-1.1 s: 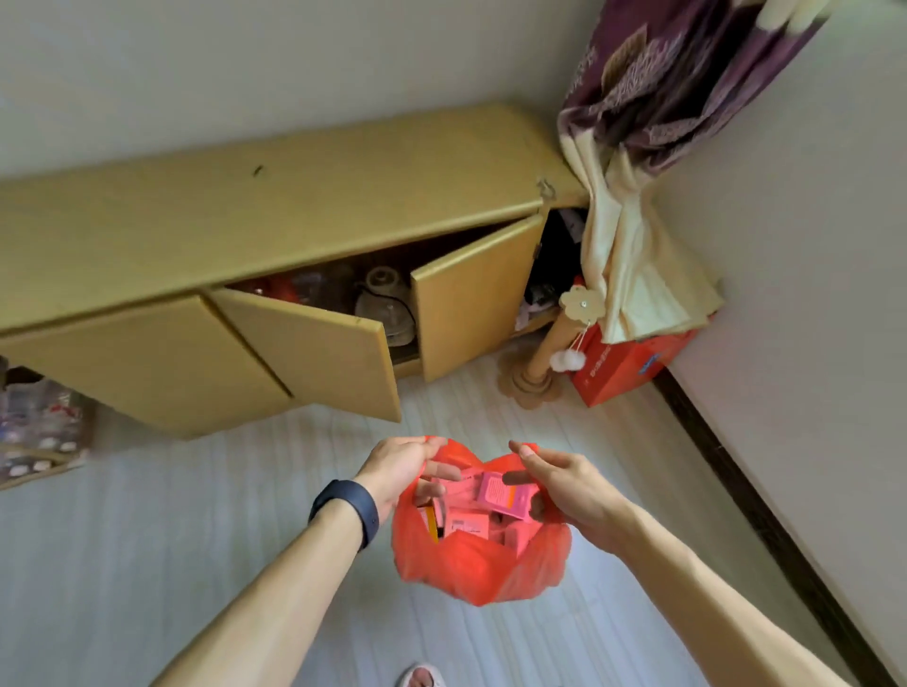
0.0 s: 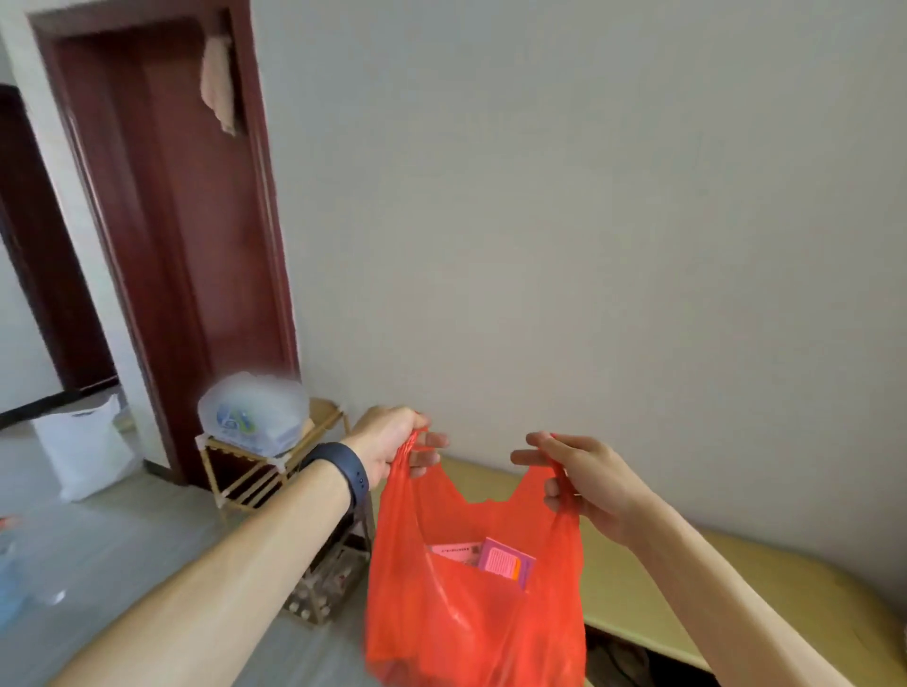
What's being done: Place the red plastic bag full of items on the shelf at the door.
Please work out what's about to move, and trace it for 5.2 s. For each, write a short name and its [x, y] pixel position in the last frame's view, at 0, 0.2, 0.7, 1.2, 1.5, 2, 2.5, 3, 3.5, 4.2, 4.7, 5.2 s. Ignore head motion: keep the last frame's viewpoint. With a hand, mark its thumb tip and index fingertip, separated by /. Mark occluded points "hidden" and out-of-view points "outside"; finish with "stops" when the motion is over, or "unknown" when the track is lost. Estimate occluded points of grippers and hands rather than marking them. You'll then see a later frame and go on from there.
red plastic bag filled with boxes: [476, 588] [419, 518] [287, 415] [249, 327] [249, 295] [255, 301] [263, 339] [271, 343] [283, 359] [281, 367] [284, 372] [282, 374]
left hand: [427, 424]/[434, 426] [359, 377]/[364, 378] [241, 304]/[248, 305] [213, 234]/[220, 236] [223, 213]/[227, 212] [247, 250]/[251, 251] [261, 303]/[263, 307] [252, 337]/[245, 326] [281, 373]/[291, 375] [272, 367]/[291, 362] stops
right hand: [535, 434]/[523, 444] [467, 373]/[458, 383] [335, 300]/[332, 310] [291, 238]/[288, 244] [287, 216]/[284, 220] [290, 253]/[289, 256] [304, 307]/[303, 311] [284, 341]/[324, 338] [303, 335]/[300, 339] [275, 370]/[278, 368] [286, 367]/[299, 369] [285, 374]/[294, 367]

